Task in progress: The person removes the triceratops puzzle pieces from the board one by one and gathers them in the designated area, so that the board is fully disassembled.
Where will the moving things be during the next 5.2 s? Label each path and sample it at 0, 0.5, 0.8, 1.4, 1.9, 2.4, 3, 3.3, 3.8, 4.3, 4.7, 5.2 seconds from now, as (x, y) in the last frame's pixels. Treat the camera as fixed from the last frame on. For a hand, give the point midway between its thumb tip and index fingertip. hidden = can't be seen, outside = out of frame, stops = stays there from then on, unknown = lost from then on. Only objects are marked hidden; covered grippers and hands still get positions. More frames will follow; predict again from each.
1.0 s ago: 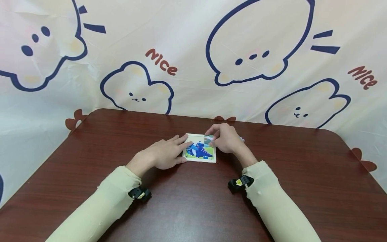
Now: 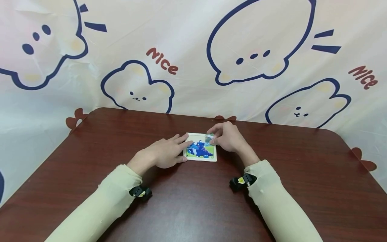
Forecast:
pale blue and gray corner puzzle piece: (209, 138) (215, 134) (224, 129) (240, 129) (250, 133) (252, 139) stops
right hand: (205, 137) (211, 132) (220, 128) (236, 128) (246, 132) (248, 138) (248, 138) (248, 138) (247, 137) (238, 126) (222, 126) (196, 139)

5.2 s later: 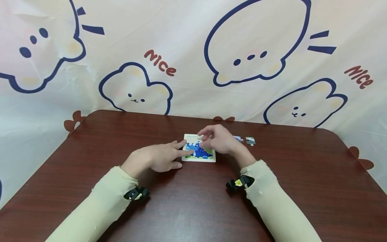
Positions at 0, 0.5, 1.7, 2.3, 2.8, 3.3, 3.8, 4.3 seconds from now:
light blue triceratops face puzzle piece: (190, 147) (190, 147) (191, 146) (191, 146) (191, 145) (191, 145) (194, 141) (206, 132)
right hand: (195, 140) (189, 146) (188, 146) (189, 147) (189, 146) (188, 145) (191, 141) (203, 133)

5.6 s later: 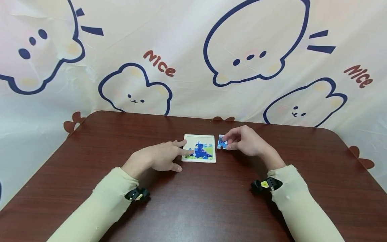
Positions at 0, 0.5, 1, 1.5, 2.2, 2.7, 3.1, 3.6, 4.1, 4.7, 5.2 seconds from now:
right hand: (222, 144) (223, 148) (223, 148) (224, 147) (224, 147) (224, 139) (215, 138) (200, 143) (195, 147) stops

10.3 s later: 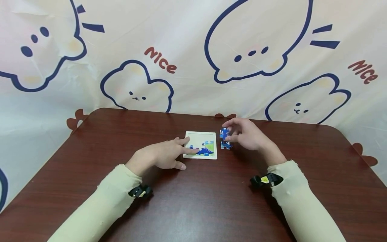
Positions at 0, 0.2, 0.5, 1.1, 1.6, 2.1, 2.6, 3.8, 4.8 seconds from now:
dark blue triceratops body puzzle piece: (224, 134) (228, 135) (234, 137) (239, 144) (239, 146) (239, 146) (239, 146) (238, 149) hidden
right hand: (221, 133) (224, 134) (230, 136) (235, 143) (236, 145) (236, 145) (236, 144) (220, 138) (204, 146)

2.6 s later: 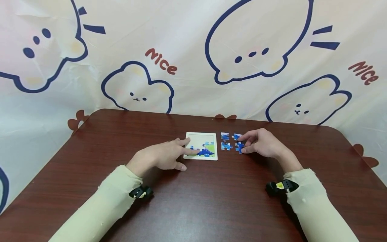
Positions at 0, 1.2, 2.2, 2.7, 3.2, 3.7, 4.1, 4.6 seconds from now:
right hand: (237, 145) (221, 138) (205, 147) stops

